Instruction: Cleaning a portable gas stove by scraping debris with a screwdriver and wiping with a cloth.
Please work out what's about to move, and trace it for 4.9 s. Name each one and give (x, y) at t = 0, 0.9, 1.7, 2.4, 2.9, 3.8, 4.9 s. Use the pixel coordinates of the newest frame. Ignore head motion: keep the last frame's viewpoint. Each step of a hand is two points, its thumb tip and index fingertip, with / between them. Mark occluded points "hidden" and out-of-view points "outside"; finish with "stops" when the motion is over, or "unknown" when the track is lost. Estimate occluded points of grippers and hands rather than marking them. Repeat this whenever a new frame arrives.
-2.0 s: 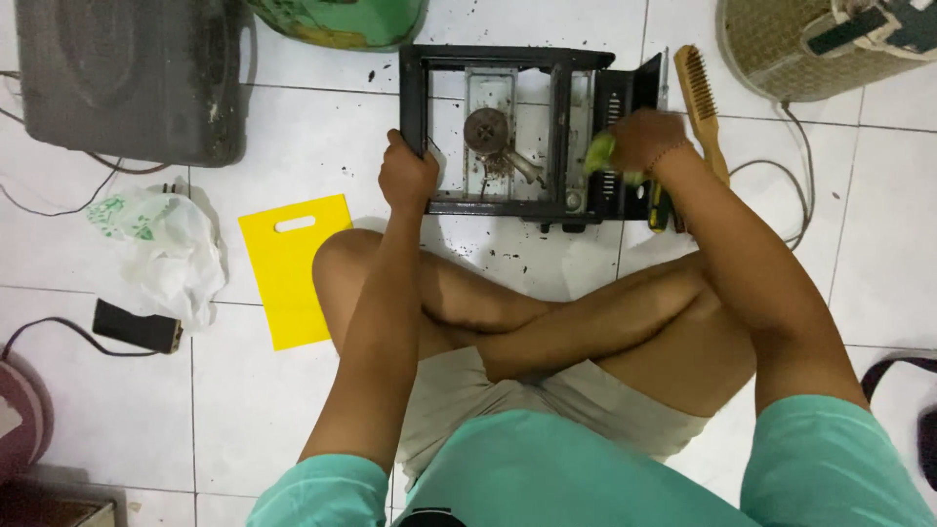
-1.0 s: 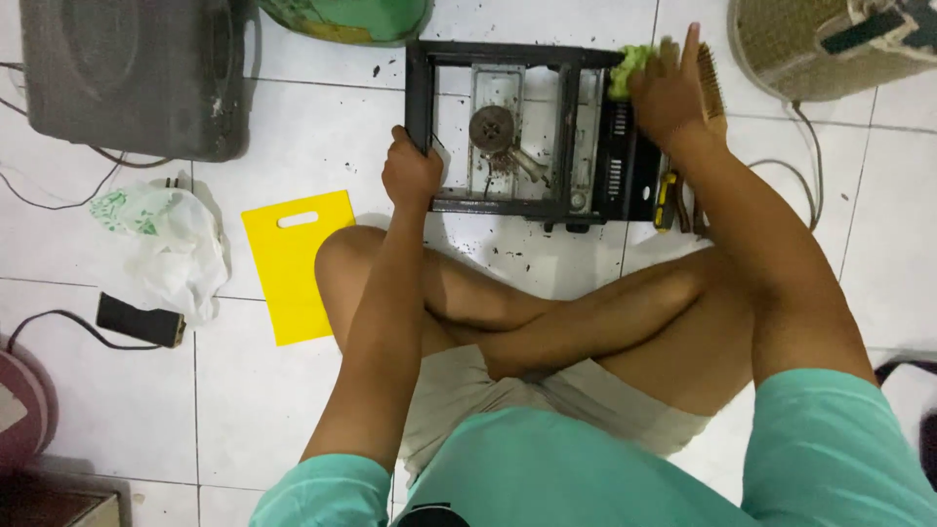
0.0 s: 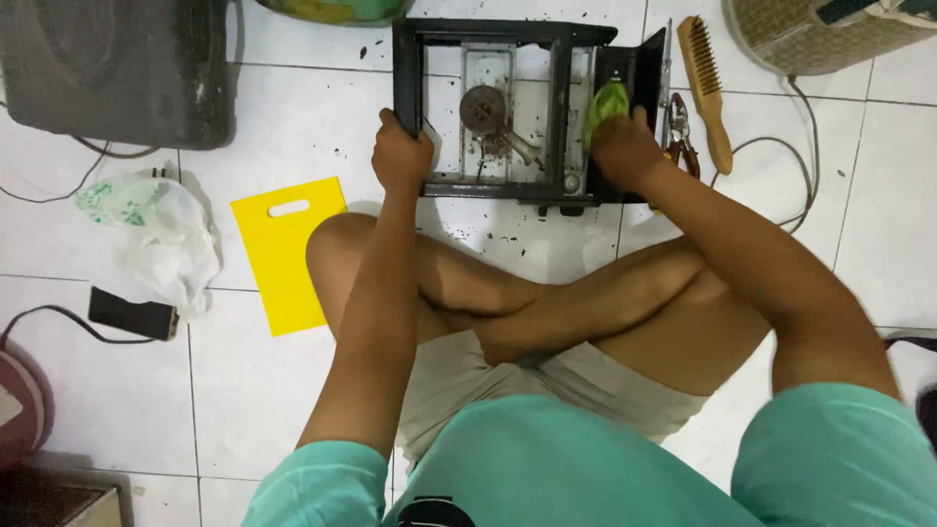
green cloth: (606, 110) (598, 152) (610, 160) (594, 113) (591, 112) (591, 113) (565, 111)
right hand: (607, 151)/(608, 144) (610, 173)/(605, 151) (639, 171)/(617, 170) (602, 165)/(586, 116) (609, 168)/(585, 123) (607, 169)/(584, 121) (577, 153)/(561, 114)

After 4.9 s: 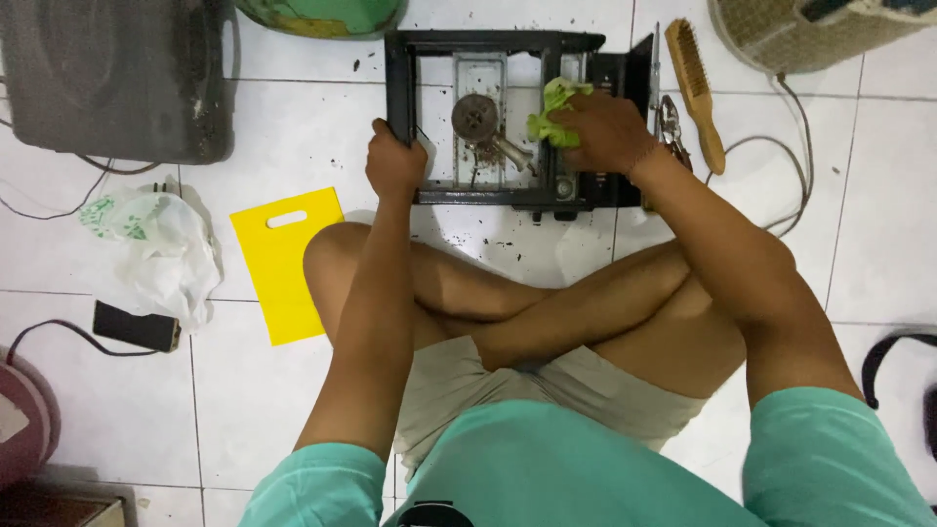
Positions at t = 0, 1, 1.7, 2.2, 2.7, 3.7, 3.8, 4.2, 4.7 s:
green cloth: (556, 111) (556, 77) (548, 65) (554, 75) (558, 153) (543, 148) (554, 150) (547, 41) (550, 146)
right hand: (570, 152)/(553, 115) (550, 108)/(550, 94) (544, 77)/(546, 61) (557, 99)/(559, 81) (541, 187)/(545, 171) (549, 161)/(552, 136) (545, 160)/(552, 143) (552, 57)/(567, 18) (544, 167)/(553, 142)

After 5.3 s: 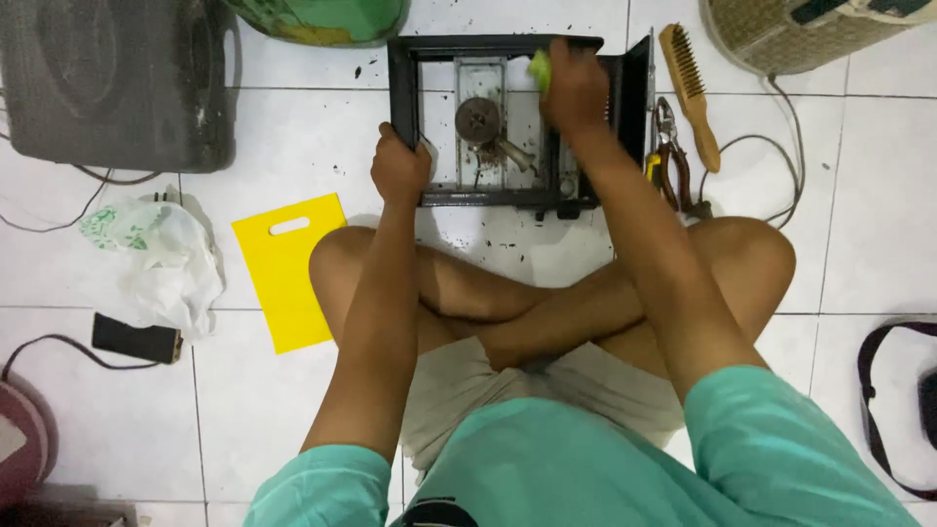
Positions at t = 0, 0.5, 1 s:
green cloth: (542, 69) (573, 194) (552, 184)
right hand: (556, 65)/(557, 47) (571, 197)/(579, 176) (544, 225)/(541, 195)

